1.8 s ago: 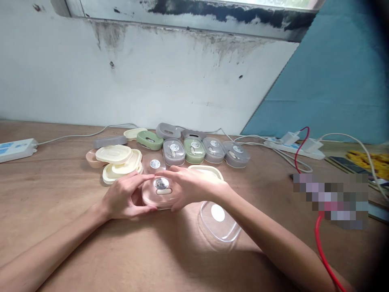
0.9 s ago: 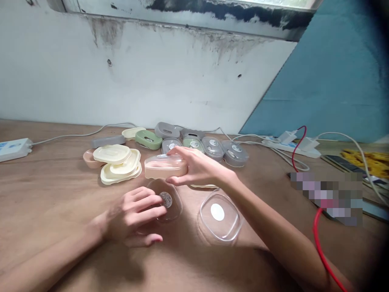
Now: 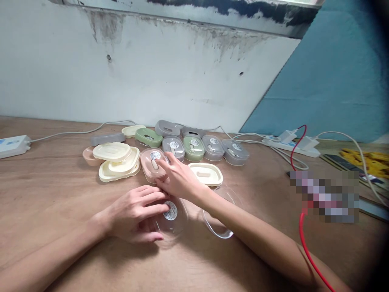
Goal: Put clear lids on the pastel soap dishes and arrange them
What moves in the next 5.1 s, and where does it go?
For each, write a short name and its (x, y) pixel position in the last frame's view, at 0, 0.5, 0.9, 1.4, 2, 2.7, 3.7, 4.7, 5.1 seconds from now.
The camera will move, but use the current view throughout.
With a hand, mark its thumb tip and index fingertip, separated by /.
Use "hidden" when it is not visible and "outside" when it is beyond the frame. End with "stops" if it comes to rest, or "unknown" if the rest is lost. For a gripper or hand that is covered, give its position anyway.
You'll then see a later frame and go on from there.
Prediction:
clear lid with round sticker: (170, 217) (168, 204) (168, 205) (168, 205) (168, 205) hidden (198, 172) (199, 172) (205, 169)
cream soap dish base: (111, 151) (111, 151) (111, 151) (112, 151) (149, 180) (152, 192) (153, 195) (155, 201) (155, 201)
pink slotted soap tray: (91, 156) (91, 156) (91, 156) (91, 156) (91, 156) (91, 156) (91, 156) (98, 143) (151, 180)
left hand: (163, 236)/(173, 211) (158, 223)/(165, 191) (156, 211)/(163, 181) (117, 159)/(115, 155) (153, 194)/(153, 192) (150, 202)/(162, 193) (152, 206)/(165, 188) (91, 141)/(89, 147) (143, 191)/(142, 175)
right hand: (156, 179)/(156, 163) (164, 174)/(158, 156) (181, 166)/(177, 156) (188, 170)/(182, 163) (171, 200)/(151, 164) unknown

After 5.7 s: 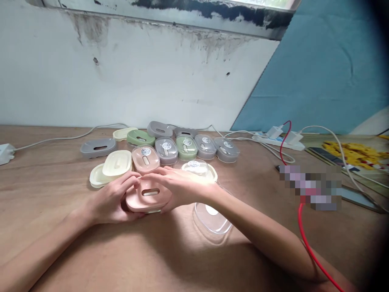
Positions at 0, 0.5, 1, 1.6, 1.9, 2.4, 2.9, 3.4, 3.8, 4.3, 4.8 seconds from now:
clear lid with round sticker: (196, 170) (196, 170) (196, 170) (196, 171) (195, 171) (190, 171) (161, 193) (160, 194) (159, 196) (158, 194) (159, 189)
cream soap dish base: (148, 210) (152, 209) (157, 208) hidden hidden hidden hidden hidden hidden hidden hidden
pink slotted soap tray: (149, 193) (155, 194) (159, 192) (158, 192) (159, 193) (160, 194) (161, 197) (161, 196) (159, 198) (157, 197) (157, 194)
left hand: (140, 209)/(142, 190) (147, 211)/(148, 190) (145, 206)/(145, 192) (144, 205)/(144, 192) (144, 207)/(147, 193) (145, 210)/(149, 190) (146, 211)/(148, 178) (146, 209)/(151, 182) stops
right hand: (161, 207)/(140, 181) (166, 209)/(146, 175) (171, 206)/(158, 176) (194, 180)/(188, 158) (197, 180)/(192, 161) (193, 183)/(186, 161) (166, 212)/(151, 180) (167, 210)/(157, 181) (167, 210)/(159, 184) (161, 213)/(151, 178) (202, 171)/(200, 153)

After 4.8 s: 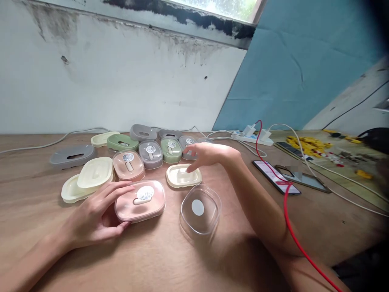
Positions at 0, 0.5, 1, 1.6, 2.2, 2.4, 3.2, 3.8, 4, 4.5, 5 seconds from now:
clear lid with round sticker: (141, 198) (141, 198) (141, 197) (139, 196) (123, 177) (130, 183) (153, 178) (186, 169) (185, 170) (195, 171) (205, 168)
pink slotted soap tray: (140, 202) (141, 201) (141, 200) (138, 199) (123, 182) (130, 188) (153, 183) (186, 172) (185, 173) (195, 174) (206, 171)
cream soap dish base: (184, 175) (183, 174) (180, 174) (168, 177) (136, 207) (131, 214) (131, 209) stops
left hand: (124, 214)/(136, 187) (125, 214)/(136, 187) (130, 217)/(136, 185) (120, 215)/(132, 185) (114, 198)/(101, 169) (120, 203)/(114, 174) (129, 213)/(129, 179) (132, 214)/(137, 190) (132, 215)/(137, 190) (131, 214)/(137, 194) (131, 214)/(136, 197)
right hand: (187, 173)/(184, 155) (186, 188)/(177, 165) (184, 187)/(176, 165) (169, 192)/(169, 173) (157, 216)/(138, 185) (168, 202)/(150, 147) (158, 201)/(139, 167) (193, 183)/(181, 162) (183, 185)/(177, 161) (191, 176)/(181, 168) (196, 172)/(186, 164)

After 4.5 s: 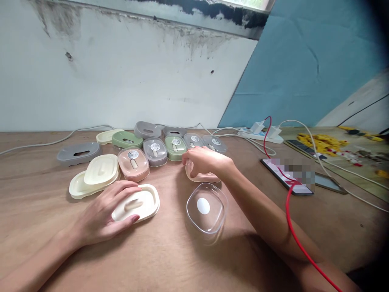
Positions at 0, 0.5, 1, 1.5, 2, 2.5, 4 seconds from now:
clear lid with round sticker: (201, 169) (212, 166) (218, 161) stops
clear lid with round sticker: (207, 208) (207, 208) (198, 204) (181, 190) (181, 192) (181, 192) (184, 198)
pink slotted soap tray: (201, 172) (212, 170) (218, 165) stops
grey slotted soap tray: (79, 153) (79, 153) (79, 153) (79, 153) (79, 153) (79, 153) (68, 159)
left hand: (137, 211)/(142, 191) (136, 211)/(142, 195) (136, 211)/(141, 196) (136, 213)/(141, 194) (135, 218)/(141, 196) (109, 176)/(102, 165) (72, 164)/(71, 160)
right hand: (196, 174)/(186, 166) (201, 170)/(191, 162) (190, 199)/(187, 191) (184, 176)/(181, 174) (181, 178)/(179, 175) (180, 183)/(174, 174) (186, 184)/(179, 182)

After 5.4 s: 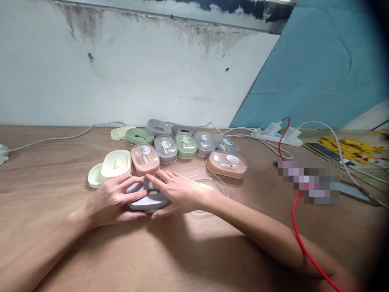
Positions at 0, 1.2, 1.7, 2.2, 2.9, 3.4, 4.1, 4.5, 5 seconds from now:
clear lid with round sticker: (208, 187) (208, 187) (208, 197) (201, 194) (162, 191) (157, 192) (154, 197) stops
grey slotted soap tray: (149, 195) (154, 198) (157, 196) (156, 196) (158, 199) (155, 201) stops
left hand: (143, 209)/(147, 193) (142, 214)/(149, 182) (145, 213)/(151, 182) (146, 211)/(152, 180) (149, 214)/(147, 170) (142, 210)/(148, 180) (142, 213)/(153, 183) stops
right hand: (152, 219)/(145, 176) (163, 215)/(147, 176) (198, 193)/(189, 180) (192, 185)/(188, 184) (158, 183)/(159, 173) (171, 198)/(150, 167) (173, 220)/(150, 178) (155, 221)/(151, 180) (156, 222)/(158, 182)

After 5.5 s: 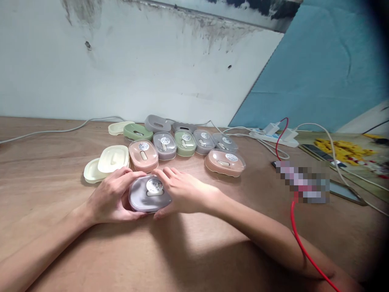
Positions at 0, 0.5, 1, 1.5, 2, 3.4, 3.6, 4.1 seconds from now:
clear lid with round sticker: (151, 191) (151, 191) (150, 190) (150, 190) (151, 189) (167, 182) (182, 172) (186, 165)
grey slotted soap tray: (151, 195) (151, 195) (150, 194) (150, 194) (151, 193) (167, 186) (182, 176) (186, 168)
left hand: (142, 208)/(147, 176) (138, 205)/(149, 171) (142, 209)/(149, 172) (143, 211)/(148, 170) (144, 206)/(147, 170) (144, 197)/(146, 167) (137, 181)/(139, 164) (127, 170)/(124, 163)
right hand: (154, 219)/(152, 175) (149, 224)/(153, 176) (153, 213)/(147, 173) (152, 214)/(146, 172) (157, 210)/(144, 173) (171, 199)/(163, 171) (193, 180)/(171, 162) (183, 169)/(176, 159)

